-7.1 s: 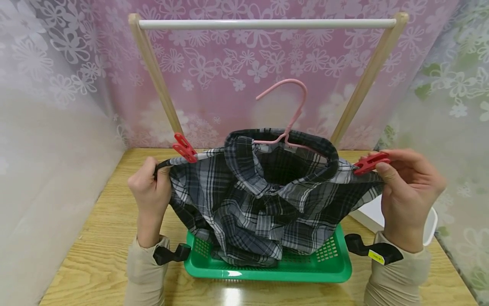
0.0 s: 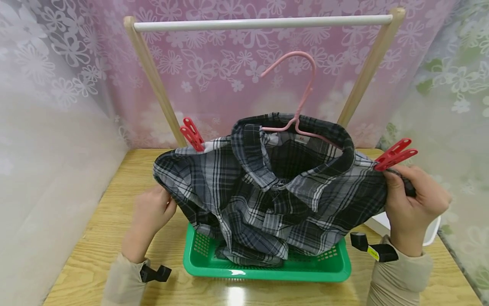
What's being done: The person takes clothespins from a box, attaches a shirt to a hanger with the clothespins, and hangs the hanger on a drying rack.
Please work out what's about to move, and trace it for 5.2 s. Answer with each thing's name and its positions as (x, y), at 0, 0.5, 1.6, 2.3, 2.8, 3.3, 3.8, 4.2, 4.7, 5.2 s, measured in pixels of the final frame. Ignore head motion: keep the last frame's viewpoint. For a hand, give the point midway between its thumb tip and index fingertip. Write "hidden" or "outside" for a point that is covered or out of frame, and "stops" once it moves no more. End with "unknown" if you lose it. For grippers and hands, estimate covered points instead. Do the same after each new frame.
green plastic basket: (267, 242) (267, 242) (262, 244) (244, 246) (222, 248) (207, 245) (192, 245) (186, 244) (170, 245) (138, 250)
left hand: (175, 196) (187, 206) (195, 205) (183, 211) (162, 218) (150, 217) (140, 215) (138, 213) (127, 211) (104, 210)

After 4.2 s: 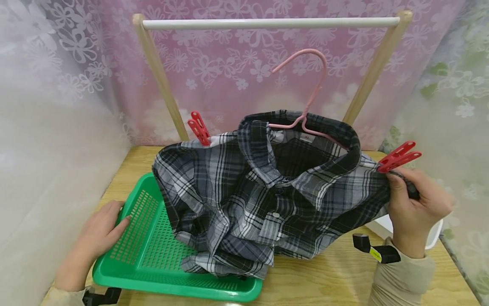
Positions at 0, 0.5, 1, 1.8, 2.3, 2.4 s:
green plastic basket: (186, 240) (171, 238) (142, 240) (100, 240) (73, 248) (65, 250)
left hand: (134, 209) (123, 207) (98, 205) (54, 191) (20, 192) (9, 194)

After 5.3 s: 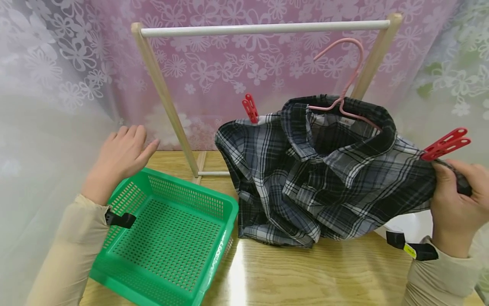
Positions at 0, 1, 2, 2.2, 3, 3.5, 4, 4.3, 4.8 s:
dark plaid shirt: (318, 173) (317, 174) (318, 167) (317, 168) (318, 174) (319, 178) (320, 180) (321, 183) (328, 186)
pink clothes hanger: (342, 99) (341, 99) (341, 92) (339, 91) (338, 89) stops
red clothespin: (444, 145) (443, 145) (443, 137) (442, 135) (439, 131) (438, 130) (434, 129) (432, 132) (428, 133)
left hand: (155, 144) (178, 119) (177, 146) (176, 153) (173, 168) (174, 173) (168, 173) (168, 173) (170, 185)

